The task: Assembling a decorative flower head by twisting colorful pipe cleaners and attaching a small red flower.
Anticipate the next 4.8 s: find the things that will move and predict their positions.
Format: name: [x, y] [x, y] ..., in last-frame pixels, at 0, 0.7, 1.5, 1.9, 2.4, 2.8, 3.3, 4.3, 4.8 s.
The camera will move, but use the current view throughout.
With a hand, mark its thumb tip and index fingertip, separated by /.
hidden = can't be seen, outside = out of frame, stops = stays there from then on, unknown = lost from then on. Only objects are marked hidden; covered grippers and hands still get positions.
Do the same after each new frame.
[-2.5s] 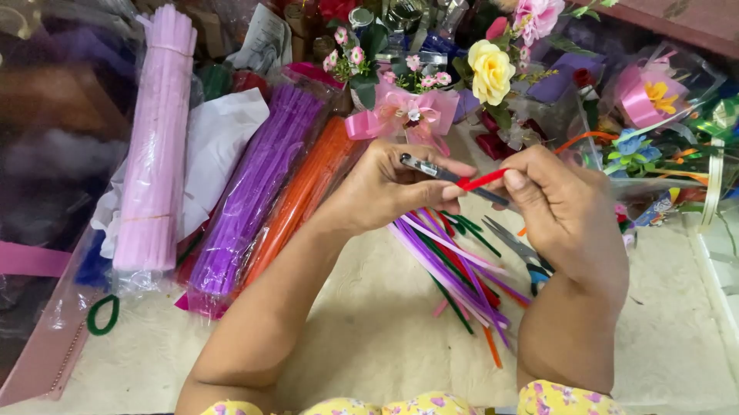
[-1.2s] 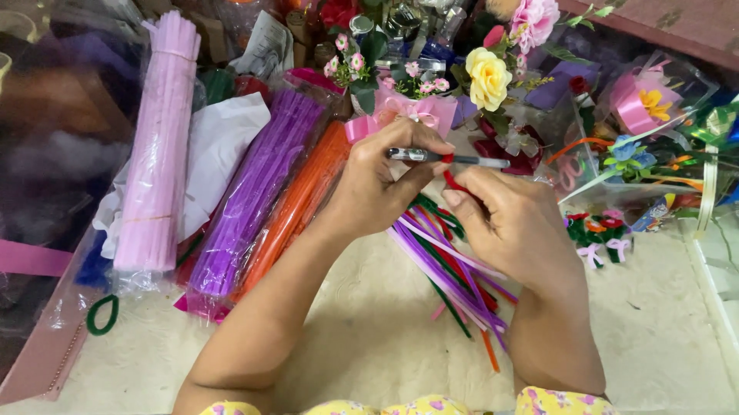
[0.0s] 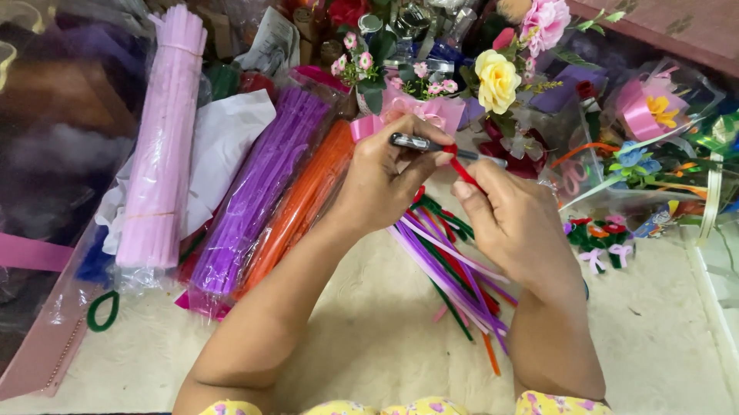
dark pen with clear cap: [448, 150] [449, 144] [468, 182] [449, 138] [450, 141] [458, 155] [459, 168] [455, 168] [458, 163]
red pipe cleaner: [457, 164] [446, 146] [467, 181] [448, 138] [454, 144] [463, 163] [467, 175] [463, 173] [467, 167]
left hand: [448, 159]/[450, 142] [444, 145]/[445, 126] [462, 176]/[470, 160] [440, 137]/[438, 119] [441, 143]/[443, 125] [452, 159]/[459, 141] [458, 186]/[471, 164] [454, 186]/[462, 185] [454, 181]/[459, 186]
right hand: [463, 185]/[467, 199] [443, 164]/[431, 177] [480, 171]/[474, 187] [455, 155]/[438, 169] [453, 168]/[439, 182] [496, 166]/[489, 151] [491, 174]/[487, 177] [484, 172]/[483, 175] [486, 172]/[483, 172]

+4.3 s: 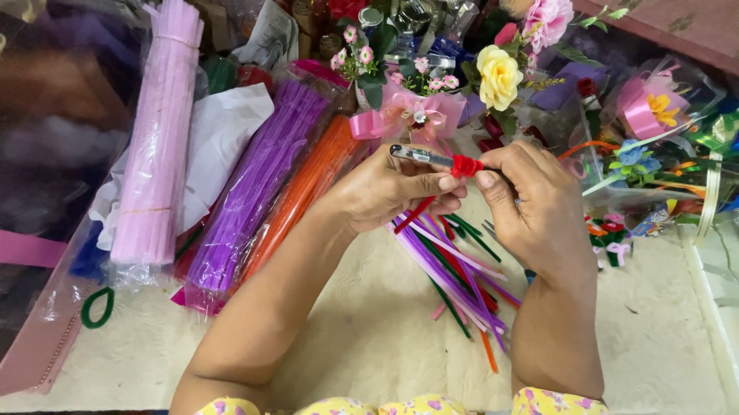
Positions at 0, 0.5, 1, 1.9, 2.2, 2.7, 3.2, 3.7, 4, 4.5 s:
dark pen with clear cap: [455, 164] [458, 158] [448, 146] [455, 146] [458, 142] [437, 151] [458, 158] [496, 191] [487, 228] hidden
red pipe cleaner: [463, 168] [467, 163] [448, 148] [456, 150] [459, 147] [444, 157] [422, 132] [411, 134] [428, 151] [398, 186]
left hand: [454, 182]/[462, 181] [454, 177]/[459, 182] [431, 157]/[430, 159] [442, 160]/[442, 160] [452, 165]/[451, 146] [464, 169]/[462, 156] [438, 143]/[439, 141] [426, 138]/[422, 139] [430, 157]/[436, 148] [403, 193]/[405, 176]
right hand: [484, 168]/[483, 171] [486, 168]/[483, 168] [460, 170]/[456, 169] [467, 161]/[468, 173] [477, 161]/[467, 169] [455, 179]/[461, 191] [483, 188]/[502, 198] [507, 207]/[513, 214] [482, 195]/[480, 183] [412, 186]/[406, 187]

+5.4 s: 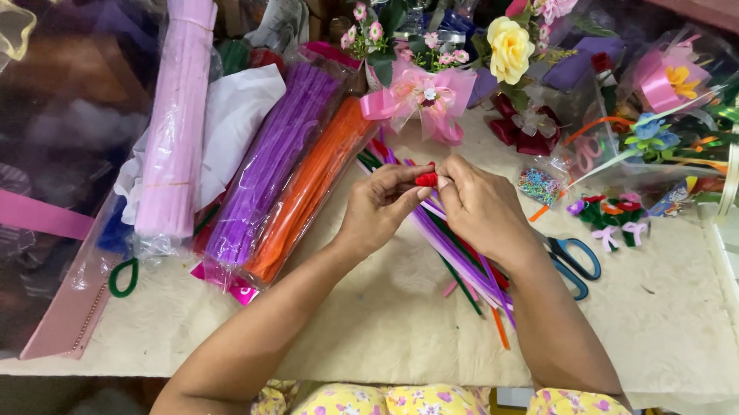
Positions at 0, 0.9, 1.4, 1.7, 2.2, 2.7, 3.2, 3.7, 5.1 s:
red pipe cleaner: [425, 180] [428, 184] [424, 188] [420, 191] [416, 183] [450, 145] [467, 135] [464, 128] [450, 145]
left hand: [432, 191]/[429, 164] [434, 195]/[431, 168] [432, 195]/[436, 176] [429, 196]/[433, 185] [424, 188]/[422, 175] [453, 153]/[458, 134] [465, 140]/[472, 125] [469, 127]/[477, 113] [446, 134]/[455, 150]
right hand: [443, 182]/[443, 186] [443, 191]/[444, 187] [445, 193]/[444, 192] [441, 193]/[443, 192] [431, 184]/[430, 185] [475, 149]/[466, 146] [482, 136]/[473, 148] [479, 128]/[463, 134] [468, 135]/[465, 142]

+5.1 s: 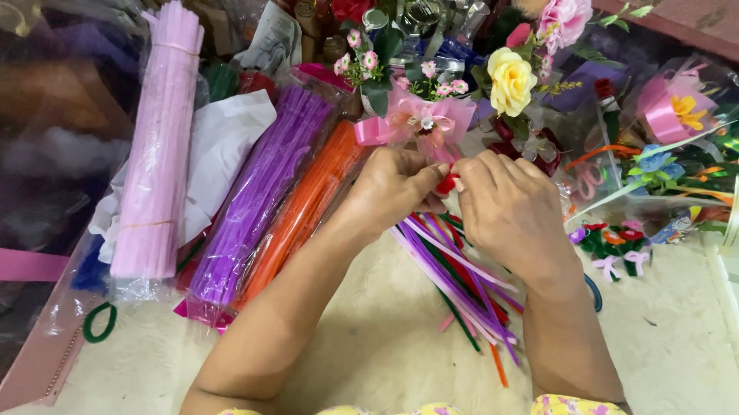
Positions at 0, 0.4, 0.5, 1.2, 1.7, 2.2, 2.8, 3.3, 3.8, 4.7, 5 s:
red pipe cleaner: [446, 183] [447, 182] [451, 173] [461, 171] [464, 177] [463, 172] [465, 174] [452, 163] [449, 174] [457, 169] [461, 160]
left hand: [442, 171]/[451, 186] [445, 167]/[452, 186] [446, 157]/[454, 177] [466, 164]/[466, 160] [465, 162]/[468, 157] [463, 160]/[464, 153] [471, 172]/[471, 157] [456, 159]/[461, 145] [443, 174]/[452, 166] [456, 185]/[461, 156] [460, 177]/[465, 152]
right hand: [465, 176]/[461, 182] [464, 173]/[460, 174] [467, 168]/[464, 170] [475, 168]/[470, 170] [477, 166]/[476, 168] [480, 161]/[477, 166] [481, 168]/[479, 173] [462, 166]/[460, 165] [452, 179]/[456, 178] [465, 169]/[465, 173] [471, 164]/[471, 171]

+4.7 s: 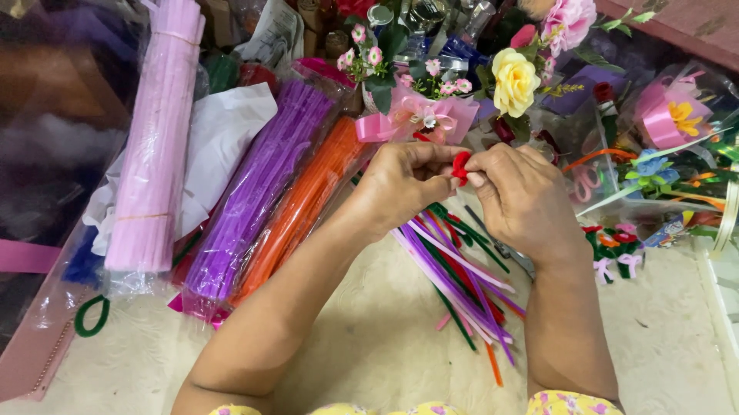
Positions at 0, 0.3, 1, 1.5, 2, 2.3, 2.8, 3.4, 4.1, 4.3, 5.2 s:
red pipe cleaner: [460, 167] [463, 158] [459, 163] [458, 162] [445, 181] [437, 187] [461, 161] [468, 162] [466, 167] [467, 166] [467, 156]
left hand: [457, 184]/[463, 155] [462, 175]/[467, 151] [455, 179]/[464, 151] [456, 175]/[467, 147] [440, 166]/[436, 181] [432, 177]/[432, 187] [451, 152]/[460, 149] [476, 167]/[480, 148] [463, 177]/[465, 159] [466, 175]/[469, 156] [467, 153]/[470, 136]
right hand: [468, 167]/[467, 171] [474, 163]/[474, 169] [469, 163]/[469, 170] [462, 169]/[467, 166] [452, 171]/[455, 182] [452, 177]/[453, 190] [484, 164]/[476, 165] [484, 163]/[478, 160] [484, 165]/[476, 181] [487, 165]/[478, 179] [497, 153]/[482, 162]

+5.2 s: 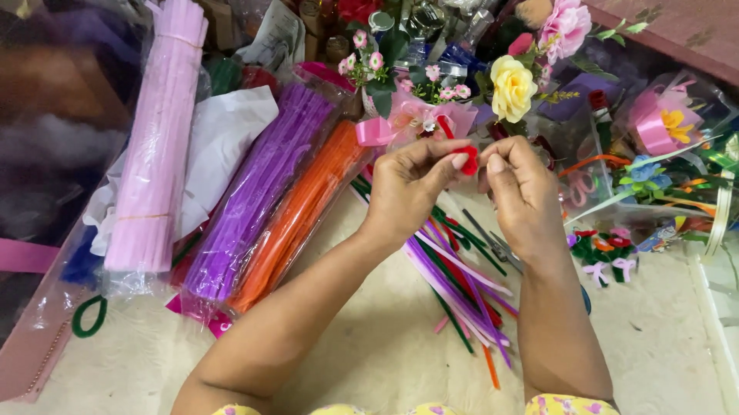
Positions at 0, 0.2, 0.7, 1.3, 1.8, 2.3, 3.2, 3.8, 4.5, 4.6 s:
red pipe cleaner: [466, 159] [468, 157] [468, 170] [475, 174] [466, 173] [463, 186] [472, 174] [457, 202] [466, 180] [465, 180]
left hand: [466, 157]/[469, 140] [469, 152]/[471, 136] [470, 160]/[475, 148] [478, 171]/[484, 151] [465, 161]/[466, 149] [468, 167]/[473, 157] [466, 160]/[472, 153] [458, 178]/[458, 192] [459, 175]/[477, 158] [459, 172]/[479, 154]
right hand: [495, 157]/[481, 165] [470, 170]/[473, 174] [487, 173]/[480, 174] [493, 171]/[488, 179] [487, 171]/[490, 172] [472, 178]/[477, 179] [483, 167]/[485, 173] [461, 187]/[461, 192] [492, 179]/[484, 159] [481, 185]/[477, 165]

